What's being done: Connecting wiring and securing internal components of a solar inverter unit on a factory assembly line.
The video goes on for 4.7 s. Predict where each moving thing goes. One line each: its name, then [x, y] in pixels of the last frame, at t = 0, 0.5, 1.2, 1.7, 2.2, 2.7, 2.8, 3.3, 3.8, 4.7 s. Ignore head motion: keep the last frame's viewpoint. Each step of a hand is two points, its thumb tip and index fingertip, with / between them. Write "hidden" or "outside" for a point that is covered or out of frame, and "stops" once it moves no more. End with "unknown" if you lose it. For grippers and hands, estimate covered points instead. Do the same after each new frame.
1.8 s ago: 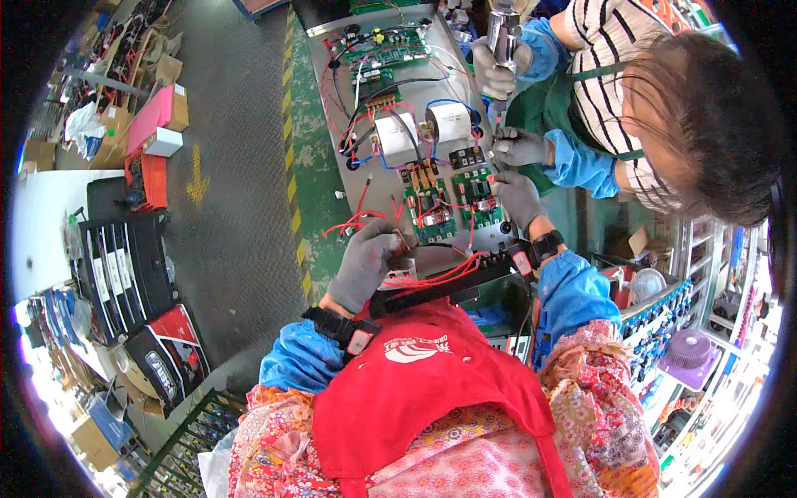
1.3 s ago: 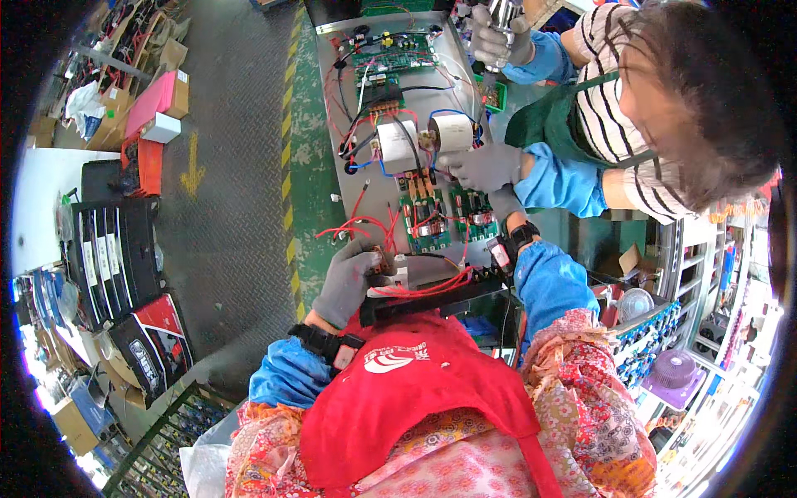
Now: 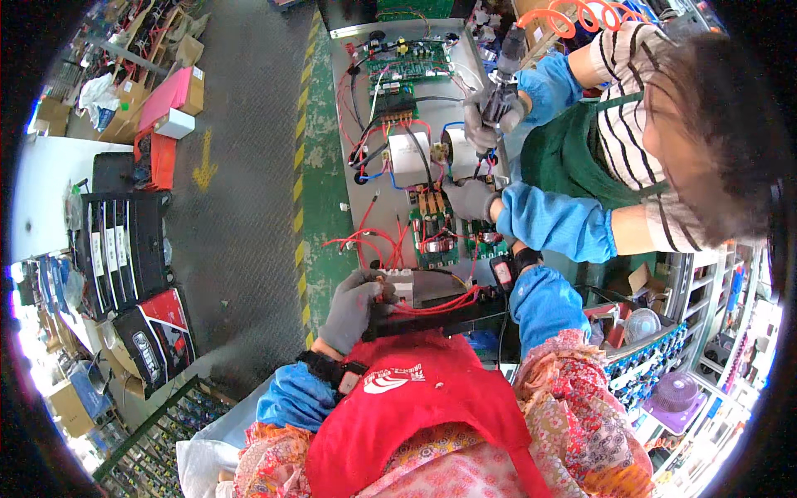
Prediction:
bunch of copper strips: [381, 294] [386, 293] [388, 276] hidden hidden hidden hidden hidden hidden hidden
red wire with ring terminal: [474, 263] [474, 263] [474, 263] [474, 263] [474, 263] [474, 263] [474, 263] [474, 263] [474, 263] [487, 222]
left hand: [378, 285]/[383, 275] [380, 284]/[386, 276] [375, 275]/[383, 269] [374, 275]/[381, 271] [377, 254]/[385, 253] [390, 254]/[395, 258] [401, 266]/[406, 269] [389, 277]/[402, 271] [400, 262]/[401, 278] [460, 242]/[459, 233]
right hand: [453, 200]/[448, 188] [450, 205]/[436, 186] [477, 241]/[468, 230] [449, 212]/[459, 216] [477, 186]/[483, 175] [469, 186]/[471, 177] [483, 192]/[484, 185] [491, 203]/[492, 196] [491, 231]/[484, 213] [498, 205]/[492, 205]

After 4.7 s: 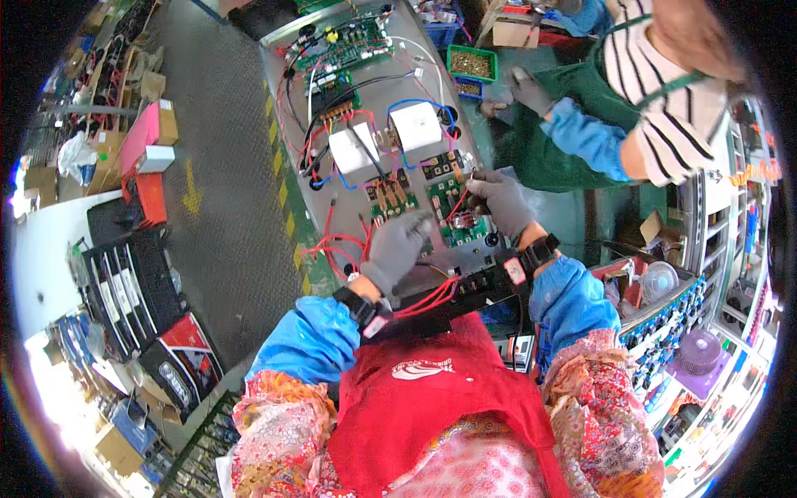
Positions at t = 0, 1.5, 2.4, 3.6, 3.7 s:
bunch of copper strips: hidden [402, 233] [414, 232] [432, 234] [431, 235]
red wire with ring terminal: [457, 207] [447, 221] stops
left hand: [433, 231]/[433, 222] [386, 218]/[398, 206] [407, 225]/[412, 212] [426, 216]/[435, 209] [428, 215]/[436, 208]
right hand: [471, 183]/[466, 183] [464, 173]/[467, 172] stops

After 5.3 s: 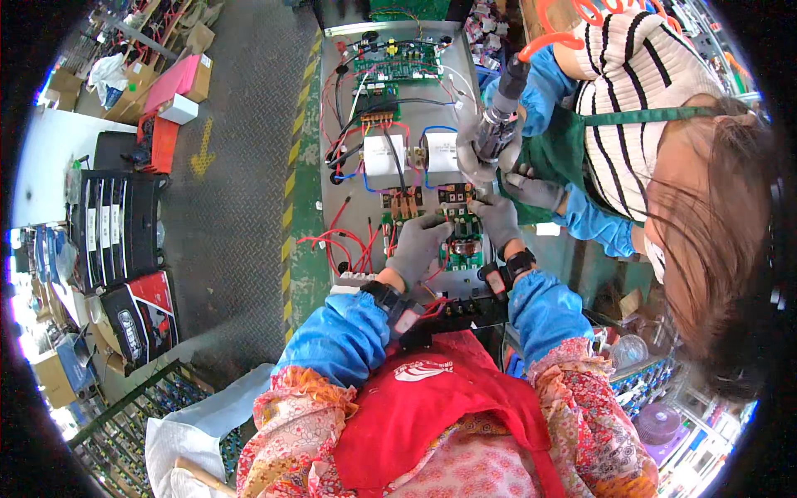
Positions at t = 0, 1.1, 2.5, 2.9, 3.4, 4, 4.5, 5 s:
thick black cable: hidden hidden [483, 256] [483, 256] [481, 231] [486, 238] stops
red wire with ring terminal: [448, 244] [443, 249] [443, 256] [440, 235] [444, 238] [473, 235] stops
left hand: [450, 226]/[450, 226] [447, 228]/[448, 228] [446, 223]/[447, 222] [439, 216]/[440, 216] [438, 215]/[439, 220] [476, 247]/[467, 241] [472, 256]/[468, 253] [471, 255]/[466, 252]
right hand: [471, 203]/[474, 202] [471, 210]/[475, 197] [475, 236]/[469, 223] [448, 249]/[446, 241] [471, 214]/[465, 214] [483, 220]/[481, 219] stops

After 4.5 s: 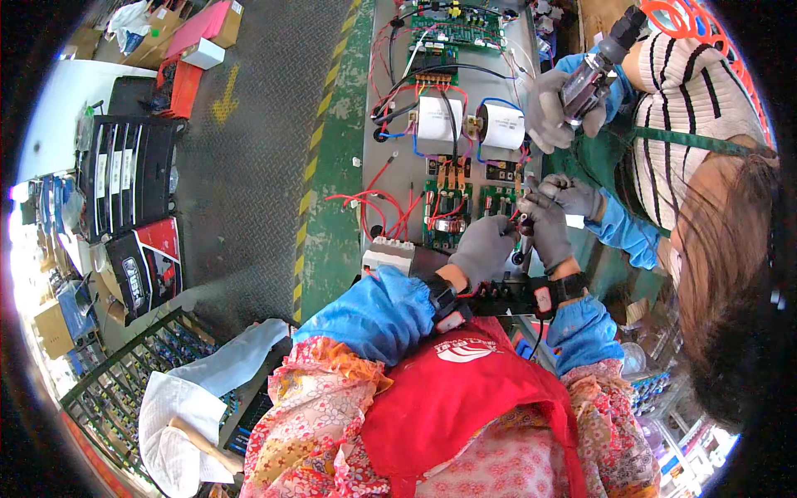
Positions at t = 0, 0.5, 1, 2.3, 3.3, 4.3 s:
flat copper strip: hidden hidden hidden [486, 187] [545, 167] [543, 163]
left hand: [513, 238]/[508, 234] [512, 237]/[505, 233] [497, 232]/[489, 225] [484, 186]/[497, 181] [496, 203]/[497, 202] [495, 203]/[490, 207]
right hand: [522, 204]/[519, 199] [521, 202]/[520, 197] [503, 197]/[503, 200] [492, 199]/[496, 188] [549, 174]/[542, 170] [548, 169]/[544, 165]

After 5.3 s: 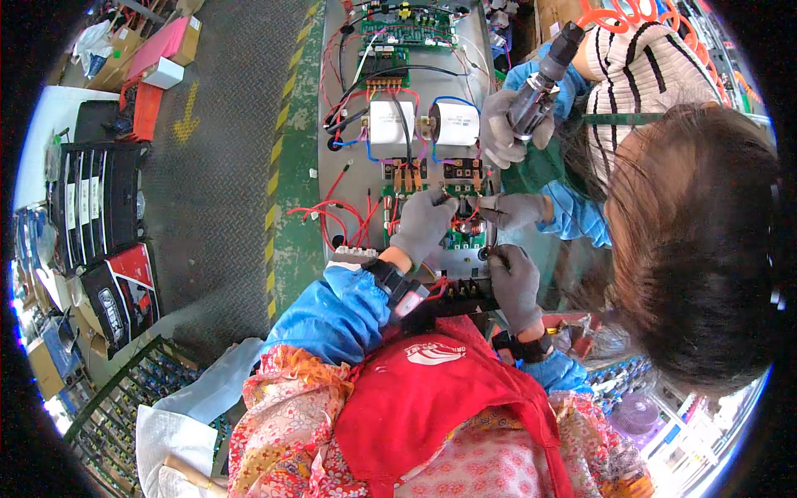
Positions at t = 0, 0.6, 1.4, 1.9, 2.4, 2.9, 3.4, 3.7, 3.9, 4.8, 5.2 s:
thick black cable: [491, 227] [490, 227] [490, 235] [489, 236] [490, 237] [489, 237] [496, 215] [495, 212] [494, 220] [492, 248] hidden
right hand: [494, 257]/[498, 251] [493, 255]/[497, 250] [493, 253]/[497, 249] [493, 252]/[496, 250] [493, 254]/[497, 250] [491, 253]/[495, 251] [492, 254]/[496, 251] [493, 245]/[497, 241] [487, 219]/[488, 205] [473, 195]/[476, 190] [473, 184]/[480, 187]

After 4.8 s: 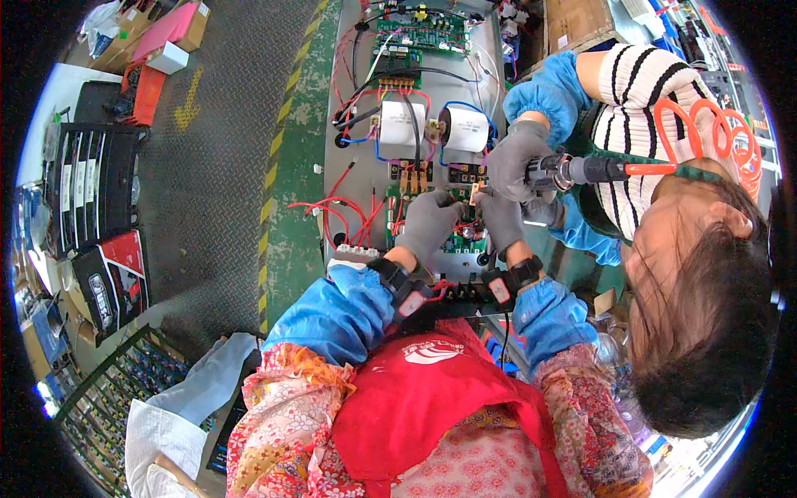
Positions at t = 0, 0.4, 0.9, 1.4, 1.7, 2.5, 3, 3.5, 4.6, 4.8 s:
right hand: [474, 201]/[477, 195] [475, 190]/[481, 193] [473, 186]/[483, 188] [477, 189]/[490, 188] [476, 187]/[491, 187] [474, 186]/[478, 180] [486, 185]/[484, 173] [474, 200]/[481, 196] [454, 244]/[454, 236] [443, 238]/[453, 230]

